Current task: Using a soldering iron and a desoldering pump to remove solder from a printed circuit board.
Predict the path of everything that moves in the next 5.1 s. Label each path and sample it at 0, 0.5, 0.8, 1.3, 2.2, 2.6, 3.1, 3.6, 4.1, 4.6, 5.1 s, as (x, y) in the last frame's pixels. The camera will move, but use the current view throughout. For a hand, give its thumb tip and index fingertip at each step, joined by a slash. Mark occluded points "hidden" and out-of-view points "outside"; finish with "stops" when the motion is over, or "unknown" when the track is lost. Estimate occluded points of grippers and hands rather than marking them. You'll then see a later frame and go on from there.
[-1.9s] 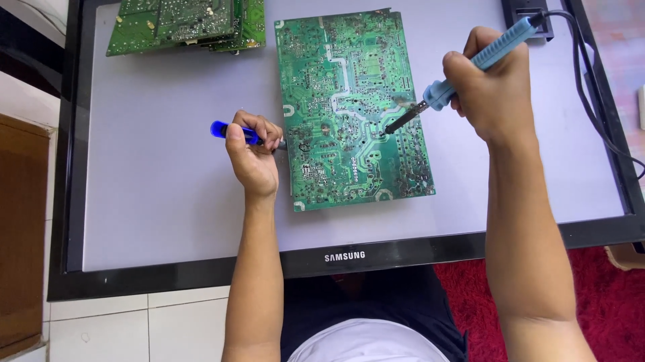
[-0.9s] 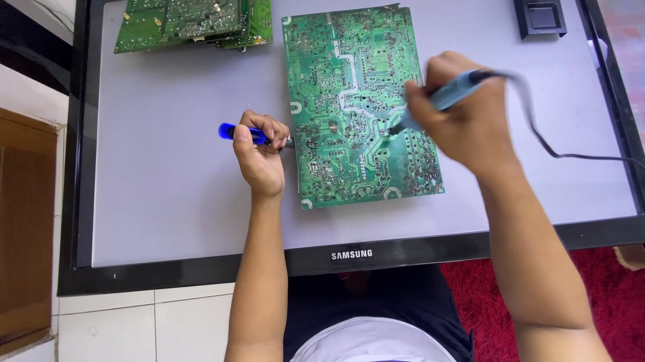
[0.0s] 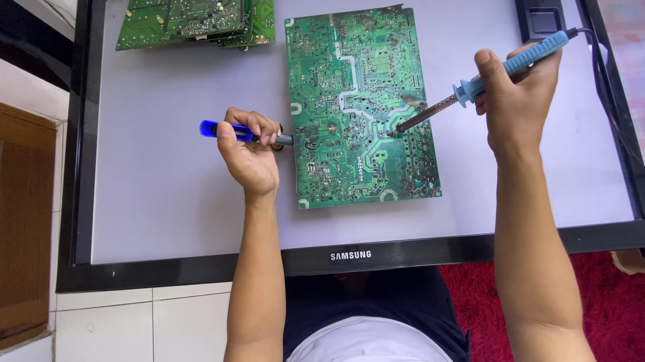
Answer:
light blue soldering iron: (478, 84) (483, 91) (475, 91) (457, 92) (484, 110) (488, 114) (486, 105) (472, 104) (463, 100) (458, 91) (477, 102)
blue and grey desoldering pump: (247, 134) (256, 136) (256, 136) (257, 136) (252, 142) (237, 142) (305, 101) (354, 95) (358, 98) stops
left hand: (225, 125)/(254, 134) (242, 128)/(266, 138) (240, 126)/(265, 137) (246, 128)/(269, 137) (233, 134)/(260, 142) (206, 137)/(242, 141) (318, 92)/(328, 105) (360, 83)/(370, 88) (363, 84)/(373, 94) stops
right hand: (482, 49)/(516, 60) (497, 62)/(524, 68) (478, 76)/(501, 67) (446, 89)/(461, 80) (496, 90)/(506, 97) (503, 94)/(513, 100) (481, 91)/(505, 91) (459, 96)/(478, 92) (447, 91)/(465, 93) (443, 83)/(465, 83) (466, 90)/(488, 87)

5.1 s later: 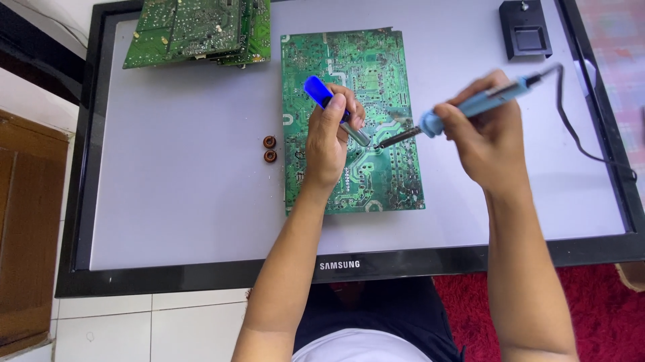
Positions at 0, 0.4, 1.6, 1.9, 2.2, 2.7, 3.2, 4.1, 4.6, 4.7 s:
light blue soldering iron: (448, 116) (456, 124) (490, 131) (445, 118) (435, 117) (415, 104) (408, 105) (360, 75) (349, 90) (348, 92)
blue and grey desoldering pump: (337, 113) (346, 113) (283, 108) (232, 140) (252, 139) (257, 139) (246, 140) (248, 138) (247, 145) (249, 144)
left hand: (339, 98)/(350, 106) (344, 96)/(362, 109) (306, 97)/(302, 90) (196, 138)/(245, 145) (240, 125)/(275, 135) (267, 128)/(283, 135) (234, 126)/(256, 135) (237, 124)/(265, 136) (232, 132)/(263, 145) (235, 130)/(267, 145)
right hand: (438, 105)/(458, 102) (444, 113)/(465, 113) (503, 110)/(515, 118) (460, 103)/(466, 103) (438, 108)/(462, 100) (424, 92)/(450, 86) (414, 92)/(438, 90) (345, 72)/(368, 66) (333, 85)/(355, 83) (333, 93)/(350, 89)

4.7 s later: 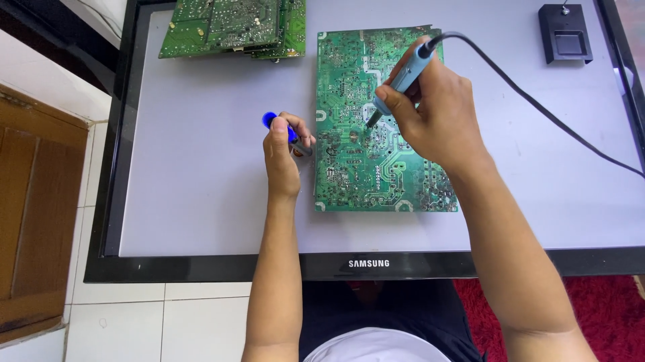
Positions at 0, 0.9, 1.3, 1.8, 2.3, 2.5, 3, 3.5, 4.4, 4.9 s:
light blue soldering iron: (396, 87) (435, 89) (447, 94) (447, 95) (472, 115) (482, 114) (490, 111) (456, 115) (432, 92) (431, 88)
blue and grey desoldering pump: (288, 136) (260, 118) (319, 93) (331, 92) (345, 90) (350, 90) (350, 85) (276, 129) (289, 121) (289, 122)
left hand: (278, 121)/(305, 139) (244, 104)/(264, 107) (306, 78)/(330, 82) (320, 76)/(341, 79) (337, 75)/(360, 77) (348, 75)/(365, 82) (372, 78)/(375, 79) (254, 122)/(285, 135) (292, 112)/(310, 108) (291, 113)/(306, 108)
right hand: (381, 88)/(397, 84) (426, 82)/(445, 76) (438, 83)/(463, 79) (435, 89)/(459, 81) (479, 100)/(494, 104) (492, 98)/(507, 106) (503, 97)/(518, 103) (464, 102)/(481, 103) (425, 78)/(452, 76) (425, 72)/(450, 75)

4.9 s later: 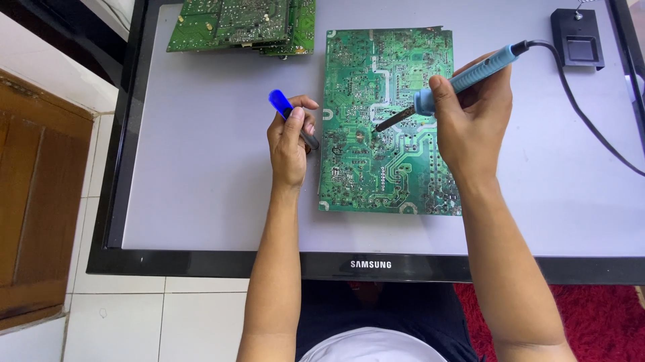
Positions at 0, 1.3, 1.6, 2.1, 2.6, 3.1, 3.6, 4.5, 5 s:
light blue soldering iron: (441, 92) (480, 127) (500, 138) (527, 135) (473, 132) (463, 129) (442, 119) (424, 107) (426, 119)
blue and grey desoldering pump: (295, 121) (353, 97) (362, 99) (361, 89) (275, 141) (295, 134) (293, 134) (288, 132) (286, 132)
left hand: (298, 111)/(313, 107) (355, 81)/(374, 80) (368, 88)/(384, 91) (380, 83)/(386, 80) (240, 139)/(284, 152) (297, 125)/(318, 131) (296, 128)/(313, 132) (291, 126)/(304, 134) (288, 125)/(299, 134)
right hand: (436, 75)/(462, 79) (491, 111)/(504, 118) (514, 121)/(529, 133) (547, 119)/(564, 129) (486, 118)/(499, 121) (475, 114)/(491, 120) (433, 122)/(450, 109) (409, 106)/(421, 103) (411, 119)/(420, 118)

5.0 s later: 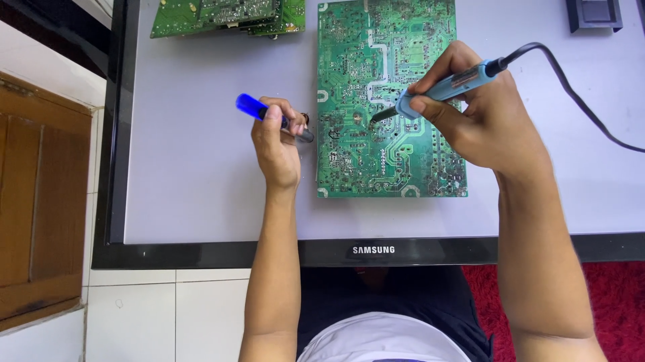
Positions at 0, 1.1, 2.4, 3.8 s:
light blue soldering iron: (425, 97) (468, 110) (493, 119) (417, 100)
blue and grey desoldering pump: (275, 118) (335, 89) (258, 102) (286, 121)
left hand: (276, 110)/(290, 119) (336, 77)/(354, 72) (269, 93)/(269, 86) (292, 115)/(305, 125)
right hand: (408, 98)/(419, 95) (462, 104)/(474, 102) (499, 110)/(511, 109) (397, 102)/(418, 95)

